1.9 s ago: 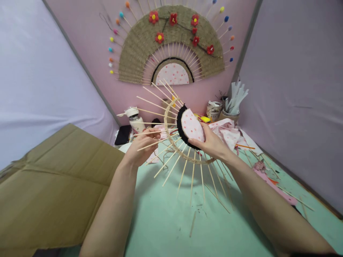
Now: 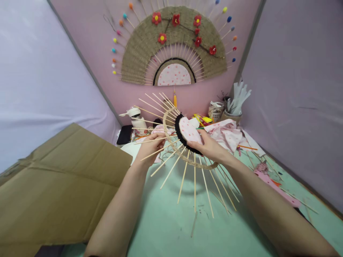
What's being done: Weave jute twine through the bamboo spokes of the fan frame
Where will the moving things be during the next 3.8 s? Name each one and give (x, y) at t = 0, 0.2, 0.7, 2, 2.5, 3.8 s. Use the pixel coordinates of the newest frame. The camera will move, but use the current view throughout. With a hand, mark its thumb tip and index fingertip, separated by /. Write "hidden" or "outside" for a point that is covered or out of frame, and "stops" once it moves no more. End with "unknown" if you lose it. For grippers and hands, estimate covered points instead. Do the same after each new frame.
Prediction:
bamboo-spoke fan frame with pink dotted center: (185, 136) (187, 135) (191, 133) (184, 138) (182, 139) (194, 137)
jute twine strand: (164, 145) (160, 140) (158, 135) (158, 143) (164, 146) (159, 139)
left hand: (168, 136)/(166, 138) (160, 132)/(158, 136) (154, 130)/(154, 134) (156, 133)/(152, 135) (160, 131)/(163, 129) (152, 132)/(149, 136)
right hand: (187, 142)/(192, 132) (190, 140)/(197, 127) (193, 137)/(201, 127) (190, 145)/(193, 129) (188, 149)/(192, 128) (192, 140)/(201, 114)

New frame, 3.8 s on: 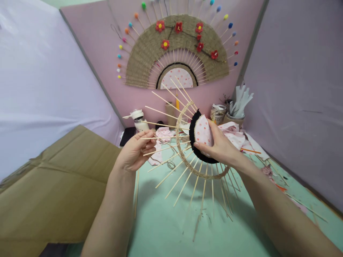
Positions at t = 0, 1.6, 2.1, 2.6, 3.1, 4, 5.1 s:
bamboo-spoke fan frame with pink dotted center: (196, 140) (186, 155) (188, 151) (188, 152) (187, 152) (187, 154) (178, 169)
jute twine strand: (162, 141) (155, 148) (166, 143) (167, 143) (165, 141) (141, 138) (129, 147)
left hand: (156, 134)/(152, 138) (158, 135)/(155, 131) (168, 140)/(172, 134) (167, 135)/(165, 139) (164, 134)/(163, 139) (132, 127)/(133, 132) (122, 136)/(125, 140)
right hand: (195, 143)/(204, 117) (187, 160)/(190, 128) (188, 154)/(193, 128) (188, 155)/(192, 130) (188, 155)/(191, 130) (191, 160)/(191, 133) (184, 176)/(179, 144)

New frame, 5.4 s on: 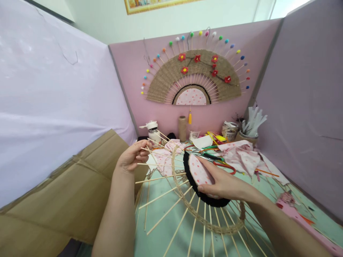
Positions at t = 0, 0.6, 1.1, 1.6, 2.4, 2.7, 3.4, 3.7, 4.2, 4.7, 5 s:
bamboo-spoke fan frame with pink dotted center: (193, 179) (197, 175) (197, 176) (208, 159) (202, 149) (190, 142) (180, 131) (183, 134) (169, 131) (164, 130) (164, 129)
jute twine strand: (153, 153) (176, 151) (172, 162) (181, 153) hidden hidden (209, 155) (214, 162) (218, 158) (220, 148) (222, 146)
left hand: (147, 143)/(147, 146) (182, 146)/(180, 148) (174, 149)/(175, 145) (180, 146)/(178, 142) (215, 175)/(213, 157) (198, 157)/(197, 151) (172, 142)/(176, 139) (174, 144)/(179, 141) (161, 138)/(165, 137) (156, 138)/(159, 136) (156, 137)/(159, 136)
right hand: (199, 187)/(194, 155) (201, 183)/(200, 149) (203, 183)/(199, 149) (208, 154)/(216, 138) (214, 150)/(213, 143) (200, 160)/(197, 155) (222, 146)/(223, 139) (221, 149)/(218, 132) (228, 148)/(221, 145) (241, 144)/(236, 143) (244, 143)/(240, 142)

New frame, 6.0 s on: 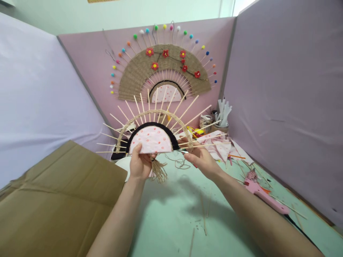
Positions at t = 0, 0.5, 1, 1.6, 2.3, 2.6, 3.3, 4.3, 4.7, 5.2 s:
bamboo-spoke fan frame with pink dotted center: (152, 132) (174, 129) (160, 138) (127, 140) (120, 138) (119, 138) (148, 142) stops
jute twine strand: (182, 158) (187, 167) (185, 181) (180, 165) (185, 146) (190, 143) (195, 155) (194, 149) (204, 152) (203, 147)
left hand: (143, 143)/(148, 140) (155, 143)/(156, 144) unknown
right hand: (183, 154)/(178, 140) (190, 142)/(188, 138) (180, 154)/(180, 144) (178, 157)/(175, 154) (193, 145)/(193, 148) (199, 138)/(200, 141) (179, 156)/(181, 157) (200, 142)/(204, 146) (216, 152)/(218, 155) (213, 139)/(215, 141)

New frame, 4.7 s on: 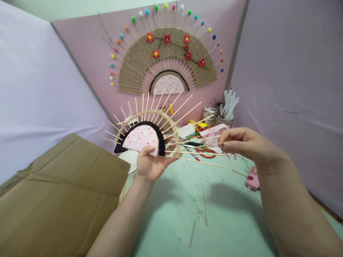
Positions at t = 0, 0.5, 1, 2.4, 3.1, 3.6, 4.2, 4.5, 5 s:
bamboo-spoke fan frame with pink dotted center: (147, 133) (149, 133) (165, 138) (160, 134) (170, 138) (172, 142) (168, 142) (166, 143) (161, 140)
jute twine strand: (206, 146) (206, 140) (198, 137) (215, 129) (200, 134) (198, 136) (193, 137) (190, 139) (186, 142)
left hand: (156, 147)/(165, 133) (157, 149)/(168, 133) (169, 158)/(191, 148) (161, 154)/(182, 146) (168, 162)/(191, 157) (165, 160)/(185, 153) (152, 143)/(166, 133) (149, 138)/(167, 131) (139, 138)/(168, 132)
right hand: (220, 145)/(222, 148) (217, 132)/(219, 134) (195, 134)/(197, 136) (227, 123)/(229, 120) (198, 130)/(198, 135) (198, 130)/(191, 129) (196, 133)/(189, 132) (192, 135)/(189, 136) (188, 139)/(189, 145)

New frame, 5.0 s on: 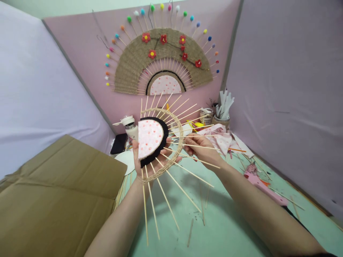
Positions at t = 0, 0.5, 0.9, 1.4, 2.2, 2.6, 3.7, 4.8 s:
bamboo-spoke fan frame with pink dotted center: (158, 141) (150, 137) (151, 137) (166, 143) (157, 139) (149, 138) (168, 145) (148, 141)
jute twine strand: (183, 143) (194, 144) (199, 141) (196, 135) (194, 135) (195, 132) (200, 129) (193, 132)
left hand: (135, 139)/(165, 133) (130, 138)/(158, 130) (130, 138)/(158, 129) (141, 140)/(171, 136) (133, 137)/(162, 132) (126, 135)/(156, 129) (145, 139)/(168, 135) (125, 134)/(153, 132)
right hand: (184, 139)/(186, 145) (207, 151)/(205, 146) (210, 140)/(214, 137) (195, 134)/(196, 136) (197, 133)/(199, 135) (205, 128)/(207, 127) (200, 128)/(201, 130) (200, 129)/(201, 130)

